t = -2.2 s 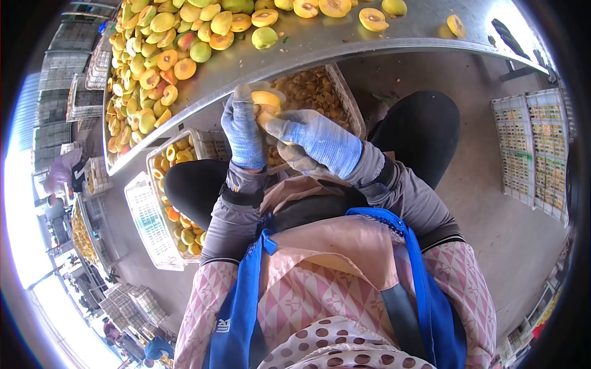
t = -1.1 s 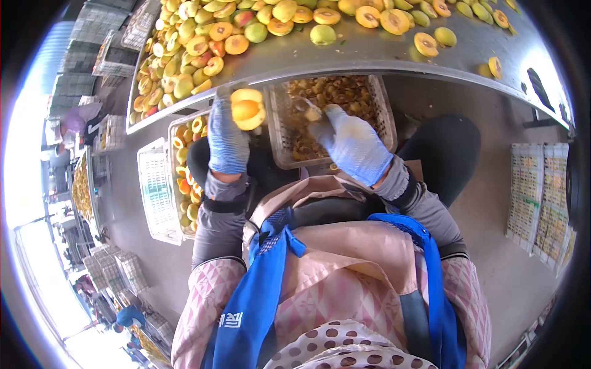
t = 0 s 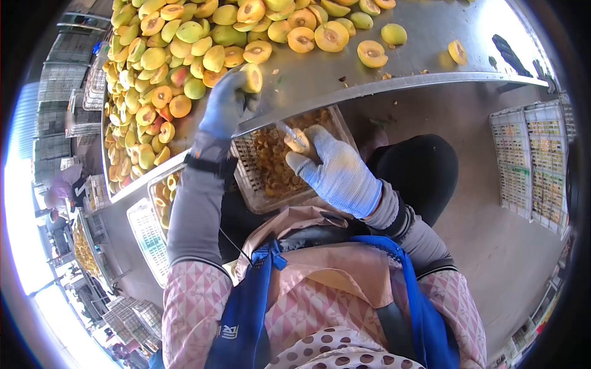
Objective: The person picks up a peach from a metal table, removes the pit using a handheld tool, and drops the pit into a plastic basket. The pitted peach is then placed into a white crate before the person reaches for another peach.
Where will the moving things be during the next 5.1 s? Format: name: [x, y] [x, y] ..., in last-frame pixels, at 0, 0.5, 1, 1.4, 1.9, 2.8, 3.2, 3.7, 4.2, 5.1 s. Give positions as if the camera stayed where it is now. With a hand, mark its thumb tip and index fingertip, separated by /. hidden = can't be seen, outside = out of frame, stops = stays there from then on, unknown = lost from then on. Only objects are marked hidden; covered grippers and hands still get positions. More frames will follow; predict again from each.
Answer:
wooden-handled pitting tool: [294, 138] [262, 146] [261, 162] [265, 172] [262, 180] [265, 186] [267, 179] [266, 183] [268, 196] [265, 183]
green-skinned peach half: [250, 78] [239, 144] [250, 155] [252, 165] [251, 171] [255, 177] [261, 169] [262, 175] [263, 179] [258, 167]
left hand: [245, 74]/[254, 72] [209, 135]/[230, 118] [229, 140]/[245, 134] [234, 146]/[253, 141] [225, 159]/[252, 147] [230, 152]/[264, 156] [235, 149]/[261, 147] [239, 150]/[268, 156] [240, 160]/[261, 155] [228, 151]/[253, 147]
right hand: [292, 159]/[304, 141] [262, 170]/[272, 150] [273, 187]/[277, 169] [275, 192]/[279, 173] [266, 201]/[270, 183] [269, 209]/[268, 194] [264, 206]/[261, 184] [274, 205]/[272, 182] [269, 218]/[273, 220] [269, 202]/[276, 185]

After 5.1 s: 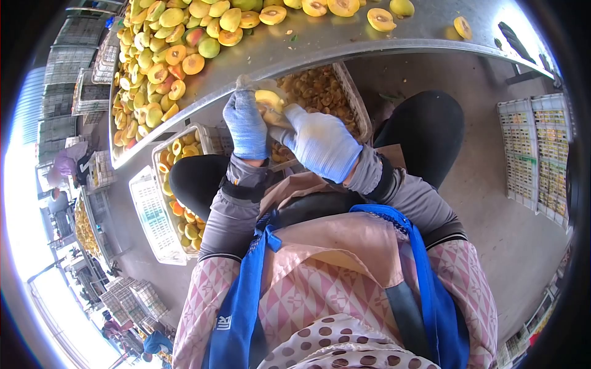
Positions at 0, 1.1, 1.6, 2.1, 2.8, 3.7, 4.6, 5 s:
wooden-handled pitting tool: [274, 117] [242, 139] [255, 131] [271, 119] [275, 80] [230, 104] [275, 76] [264, 86]
green-skinned peach half: [269, 101] [230, 124] [215, 135] hidden hidden hidden hidden hidden
orange peach half: [175, 54] [175, 54] [175, 54] [175, 54] [203, 61] [201, 44] [250, 81] [241, 87]
red-blushed peach half: [193, 64] [193, 64] [193, 64] [193, 64] [211, 85] [237, 59] stops
left hand: [240, 82]/[265, 85] [193, 110]/[222, 106] [181, 125]/[206, 113] [153, 126]/[152, 121] [203, 53]/[194, 46] [202, 37]/[189, 32] [209, 67]/[248, 61] [201, 76]/[246, 69]
right hand: [278, 136]/[286, 122] [255, 148]/[258, 132] [259, 145]/[264, 126] [276, 132]/[289, 119] [271, 94]/[282, 81] [216, 126]/[222, 114] [258, 90]/[260, 77] [254, 96]/[257, 94]

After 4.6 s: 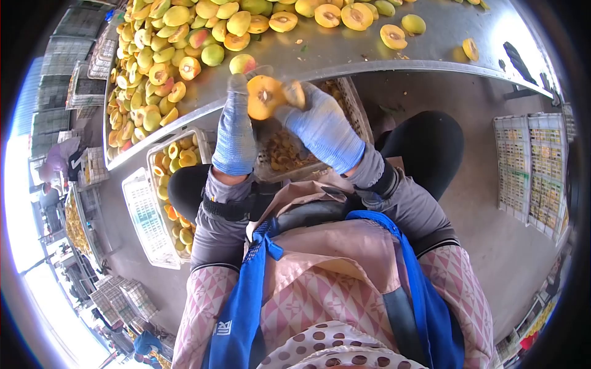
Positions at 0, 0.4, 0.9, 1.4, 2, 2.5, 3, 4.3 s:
wooden-handled pitting tool: [292, 95] [279, 105] [275, 109] [274, 129] [273, 131] [275, 132] [276, 132] [269, 133]
orange peach half: [264, 97] [252, 101] [262, 104] [262, 119] [263, 115] [267, 116] [256, 115] [265, 120]
left hand: [222, 80]/[262, 74] [211, 87]/[257, 81] [226, 93]/[257, 78] [238, 89]/[265, 89] [234, 94]/[259, 95] [242, 96]/[261, 93] [248, 98]/[251, 96] [240, 99]/[260, 98]
right hand: [274, 110]/[275, 94] [270, 116]/[270, 112] [269, 128]/[282, 120] [274, 148]/[284, 131] [269, 154]/[270, 134] [272, 157]/[270, 146] [279, 145]/[275, 130] [268, 154]/[270, 141]

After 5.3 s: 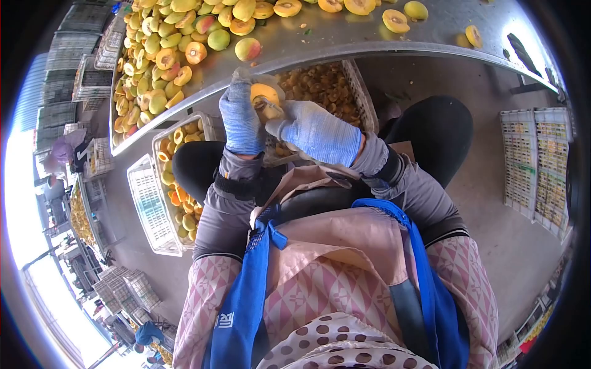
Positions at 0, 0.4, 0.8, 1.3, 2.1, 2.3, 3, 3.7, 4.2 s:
wooden-handled pitting tool: [272, 112] [277, 115] [284, 130] [280, 115] [286, 112] [288, 108] [295, 100] [280, 105] [306, 77]
orange peach half: [264, 96] [270, 99] [277, 109] [273, 97] [280, 96] [281, 94] [194, 130] hidden hidden
left hand: [241, 74]/[267, 79] [245, 76]/[273, 83] [255, 83]/[277, 93] [254, 76]/[275, 80] [258, 69]/[291, 84] [257, 68]/[291, 82] [165, 117]/[190, 111] [222, 107]/[227, 90] [267, 82]/[259, 63]
right hand: [269, 128]/[273, 125] [276, 132]/[277, 129] [283, 141]/[285, 152] [281, 136]/[289, 125] [286, 123]/[291, 134] [284, 123]/[284, 125] [297, 119]/[309, 106] [282, 118]/[289, 108] [306, 93]/[320, 85]

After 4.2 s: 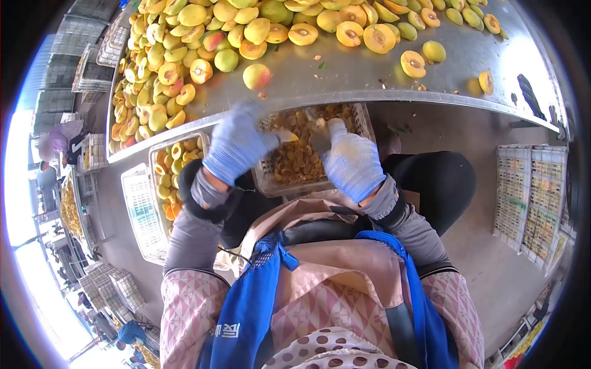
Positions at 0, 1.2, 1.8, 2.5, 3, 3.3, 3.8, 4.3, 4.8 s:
wooden-handled pitting tool: [319, 125] [304, 128] [297, 140] [293, 150] [292, 152] [294, 151] [291, 153] [287, 154] [284, 158]
red-blushed peach half: [257, 77] [284, 119] [284, 128] [287, 131] [285, 132] [288, 134] [286, 135] [284, 140] [284, 140]
left hand: [277, 126]/[270, 104] [273, 116]/[285, 96] [278, 109]/[294, 109] [271, 117]/[290, 114] [263, 113]/[292, 116] [281, 121]/[294, 118] [268, 120]/[288, 116] [277, 126]/[289, 122] [259, 119]/[293, 127]
right hand: [317, 144]/[331, 135] [295, 149]/[307, 136] [300, 170]/[311, 147] [291, 172]/[297, 152] [295, 171]/[300, 156] [299, 172]/[304, 155] [290, 174]/[294, 156] [292, 180]/[299, 163] [291, 181]/[293, 169]

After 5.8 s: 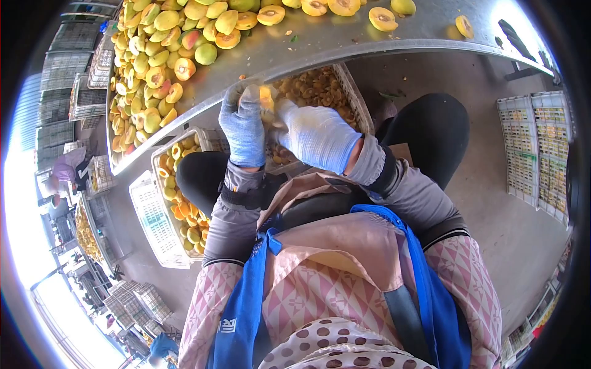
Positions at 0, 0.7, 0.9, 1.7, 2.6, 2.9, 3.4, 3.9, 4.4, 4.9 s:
wooden-handled pitting tool: [271, 113] [267, 106] [269, 108] [271, 117] [268, 118] [270, 117] [269, 111] [271, 104] stops
red-blushed peach half: [265, 97] [259, 92] [264, 93] [264, 98] [260, 97] [266, 100] [244, 107] [248, 103] [253, 96] [256, 99]
left hand: [251, 87]/[257, 83] [245, 84]/[246, 79] [247, 85]/[253, 81] [250, 92]/[257, 84] [242, 88]/[247, 79] [243, 89]/[259, 83] [217, 95]/[237, 86] [223, 96]/[239, 82] [245, 104]/[235, 82] [237, 98]/[239, 79]
right hand: [276, 136]/[278, 118] [273, 124]/[283, 114] [277, 126]/[287, 112] [265, 135]/[274, 139] [272, 137]/[284, 119] [271, 133]/[273, 136] [278, 126]/[288, 115] [276, 128]/[291, 113] [280, 125]/[290, 108] [281, 126]/[290, 110]

